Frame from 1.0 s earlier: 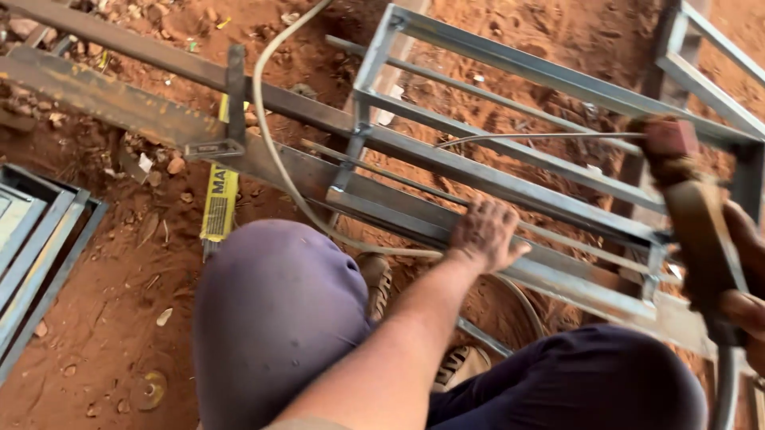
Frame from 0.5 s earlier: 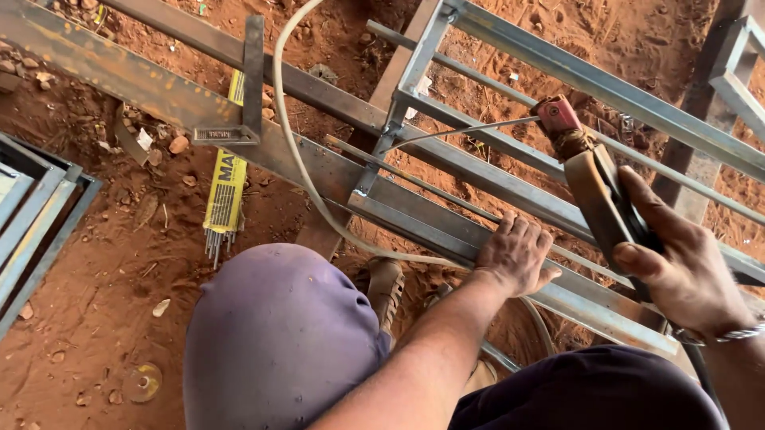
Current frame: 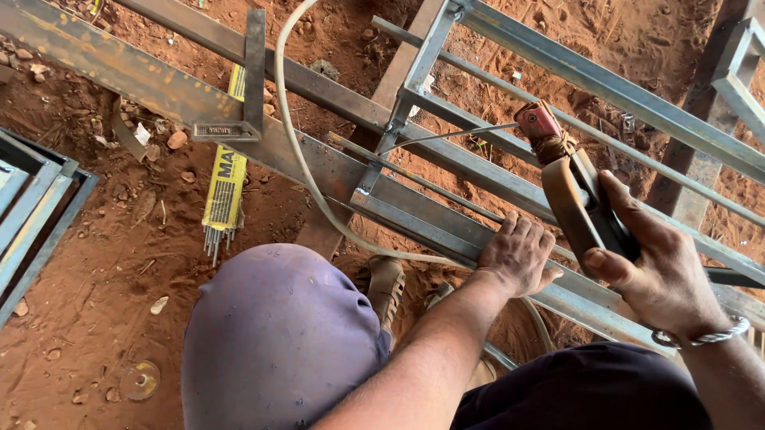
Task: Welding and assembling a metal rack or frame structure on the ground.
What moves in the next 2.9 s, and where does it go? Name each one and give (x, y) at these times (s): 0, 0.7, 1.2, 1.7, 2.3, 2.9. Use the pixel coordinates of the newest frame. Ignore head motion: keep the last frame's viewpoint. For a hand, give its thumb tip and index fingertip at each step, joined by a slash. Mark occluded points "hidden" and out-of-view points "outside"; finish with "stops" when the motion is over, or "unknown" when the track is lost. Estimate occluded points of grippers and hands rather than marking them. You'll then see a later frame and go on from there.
welding electrode holder with rod: (576, 197) (569, 192) (576, 190) (572, 193) outside hidden
left hand: (559, 272)/(542, 232) (557, 272)/(544, 231) (558, 272)/(542, 232) (561, 274)/(548, 239) (531, 309)/(534, 241) (503, 324)/(512, 257)
right hand: (586, 254)/(613, 179) (577, 256)/(604, 175) (597, 245)/(610, 185) (587, 249)/(593, 178) outside outside

